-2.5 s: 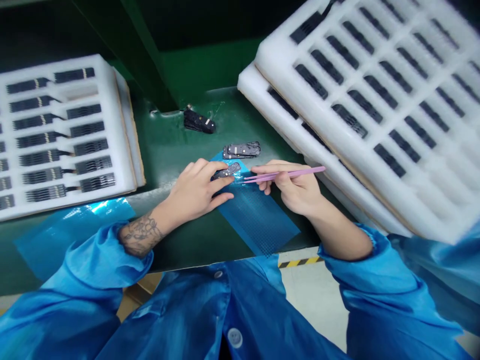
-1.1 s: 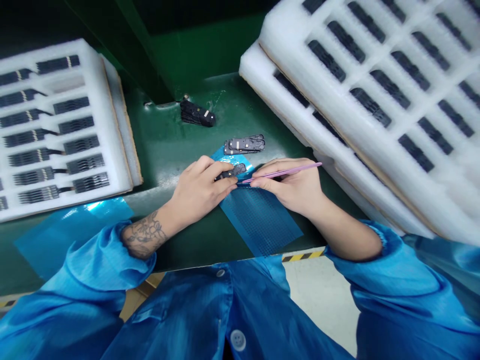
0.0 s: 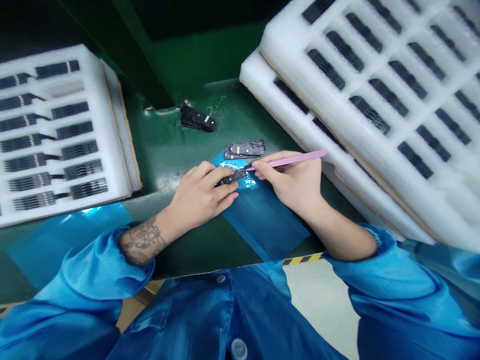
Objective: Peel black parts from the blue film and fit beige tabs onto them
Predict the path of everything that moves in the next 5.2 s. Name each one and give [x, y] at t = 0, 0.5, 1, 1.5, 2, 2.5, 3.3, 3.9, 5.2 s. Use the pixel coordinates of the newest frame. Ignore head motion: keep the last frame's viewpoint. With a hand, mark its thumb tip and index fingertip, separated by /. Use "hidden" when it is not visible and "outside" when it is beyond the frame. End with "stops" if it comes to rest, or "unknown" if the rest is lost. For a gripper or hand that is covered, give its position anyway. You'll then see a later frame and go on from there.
pink tweezers: [287, 160] [288, 162] [264, 151] [251, 159] [260, 167] [426, 244] [447, 245] [228, 149] [259, 167]
single flat black part: [233, 176] [231, 174] [227, 183] [232, 156] [247, 168] [412, 202] [455, 201] [467, 213] [467, 213]
stack of black parts: [245, 150] [245, 150] [237, 151] [233, 156] [246, 167] [415, 203] [457, 202] [467, 213] [467, 213]
stack of black parts: [198, 119] [198, 119] [198, 119] [198, 119] [198, 119] [198, 119] [187, 117] [202, 147] [210, 165]
left hand: [235, 195]/[235, 186] [234, 194]/[239, 175] [220, 187]/[224, 182] [231, 163]/[232, 153] [238, 175]/[244, 161] [255, 184]/[260, 153] [179, 134]/[175, 103] [201, 157]/[203, 133] [203, 180]/[192, 157]
right hand: [253, 163]/[256, 166] [254, 162]/[257, 166] [249, 158]/[252, 156] [242, 167]/[241, 169] [252, 173]/[248, 175] [411, 220]/[411, 230] [386, 224]/[420, 235] [214, 158]/[220, 155] [220, 178]/[250, 187]

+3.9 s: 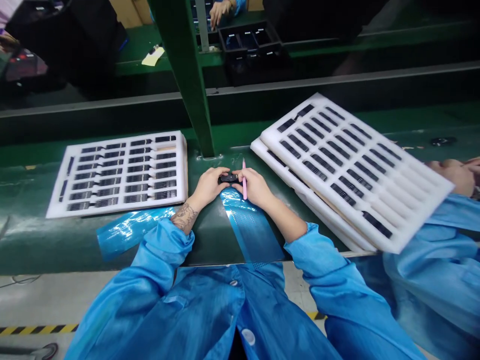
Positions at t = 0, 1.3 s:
pink tweezers: [245, 180] [261, 187]
stack of black parts: [229, 178] [237, 185]
left hand: [227, 184]/[230, 170] [235, 190]/[229, 180]
right hand: [236, 185]/[240, 183] [242, 192]/[257, 196]

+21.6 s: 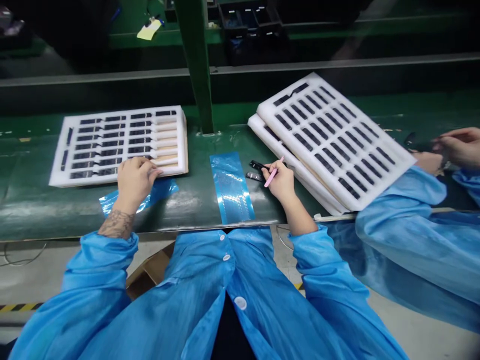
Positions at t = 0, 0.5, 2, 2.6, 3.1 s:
pink tweezers: [273, 173] [238, 218] [144, 189] [173, 182] [227, 227]
white slotted foam tray: [121, 145] [84, 135] [33, 164] stops
blue film sheet with dotted tabs: [232, 188] [232, 188] [232, 188] [232, 188] [221, 201]
plain blue film sheet: [140, 197] [140, 197] [108, 213] [138, 188] [159, 172]
left hand: [160, 171]/[157, 166] [94, 169]/[93, 166] outside [127, 206]/[105, 185] [168, 194]/[170, 181]
right hand: [264, 171]/[271, 175] [225, 230]/[233, 222] [134, 206]/[133, 195] [157, 187]/[170, 184] [222, 236]/[226, 232]

